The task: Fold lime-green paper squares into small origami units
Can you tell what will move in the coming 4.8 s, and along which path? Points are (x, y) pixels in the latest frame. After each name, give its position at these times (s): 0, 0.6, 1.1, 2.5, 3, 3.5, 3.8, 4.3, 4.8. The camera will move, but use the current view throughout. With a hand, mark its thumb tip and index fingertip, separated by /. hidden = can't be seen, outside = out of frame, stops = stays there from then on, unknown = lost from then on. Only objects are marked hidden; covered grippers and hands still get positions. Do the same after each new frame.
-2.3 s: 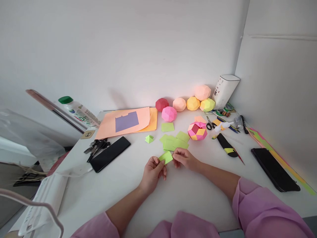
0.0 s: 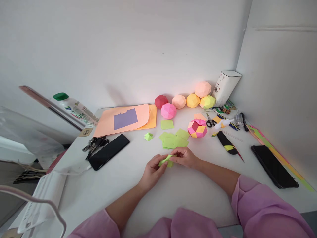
lime-green folded paper square: (167, 161) (166, 161) (166, 163) (168, 163) (170, 165) stops
left hand: (167, 163)/(169, 156) (168, 164)/(169, 160) (167, 164)/(170, 161) (167, 161)/(168, 161) (167, 160)/(165, 162) (164, 159)/(164, 162) (157, 156)/(159, 160) (165, 162)/(164, 165) (166, 163)/(166, 165)
right hand: (171, 159)/(171, 158) (170, 160)/(170, 158) (171, 160)/(171, 159) (170, 160)/(166, 160) (170, 160)/(167, 162) (170, 160)/(168, 163) (170, 159)/(168, 161) (169, 162)/(168, 165) (170, 161)/(168, 162)

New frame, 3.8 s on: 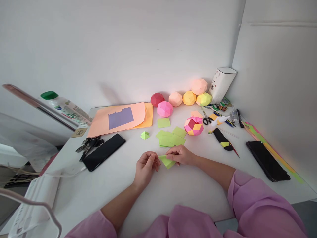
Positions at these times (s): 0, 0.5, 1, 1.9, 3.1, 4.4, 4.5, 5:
left hand: (154, 154)/(156, 158) (162, 160)/(161, 163) (163, 161)/(163, 163) (159, 153)/(160, 158) (160, 159)/(161, 157) (163, 159)/(168, 156) stops
right hand: (167, 157)/(165, 159) (166, 160)/(165, 163) (167, 159)/(165, 160) (168, 155)/(166, 156) (167, 159)/(169, 158) (168, 155)/(169, 154) stops

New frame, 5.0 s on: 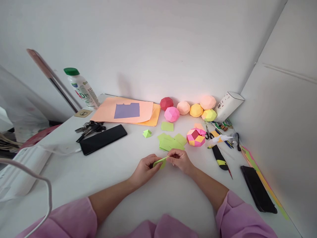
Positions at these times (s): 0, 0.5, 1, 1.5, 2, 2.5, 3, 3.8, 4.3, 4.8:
lime-green folded paper square: (161, 161) (162, 162) (162, 162) (161, 164) (161, 166) (161, 166) (161, 169) (163, 167) (163, 164) (164, 171)
left hand: (162, 163)/(166, 163) (161, 163)/(165, 163) (161, 163)/(164, 164) (162, 162)/(163, 163) (161, 162)/(164, 163) (158, 159)/(161, 168) (160, 165)/(159, 166) (161, 164)/(159, 167) (161, 160)/(159, 161) (159, 172)/(159, 169)
right hand: (167, 159)/(169, 159) (168, 159)/(169, 160) (170, 154)/(169, 159) (166, 160)/(165, 160) (166, 161)/(164, 162) (166, 160)/(165, 162) (163, 165)/(163, 166) (166, 164)/(166, 165) (169, 156)/(169, 154) (166, 164)/(164, 165)

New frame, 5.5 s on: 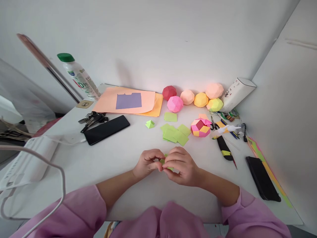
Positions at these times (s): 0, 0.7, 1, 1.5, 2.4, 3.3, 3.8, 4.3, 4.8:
right hand: (165, 167)/(164, 169) (169, 166)/(170, 171) (169, 164)/(170, 169) (166, 166)/(168, 170) (167, 165)/(169, 169) (170, 162)/(172, 169) (169, 166)/(168, 167) (170, 162)/(172, 167) (167, 166)/(171, 169)

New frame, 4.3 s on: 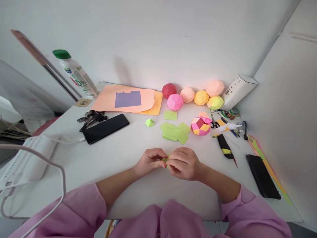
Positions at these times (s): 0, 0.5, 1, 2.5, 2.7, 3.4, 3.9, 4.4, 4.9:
lime-green folded paper square: (166, 161) (165, 159) (166, 161) (166, 157) (166, 155) (168, 152) stops
left hand: (167, 166)/(166, 162) (168, 165)/(166, 162) (168, 166)/(166, 162) (167, 162)/(165, 158) stops

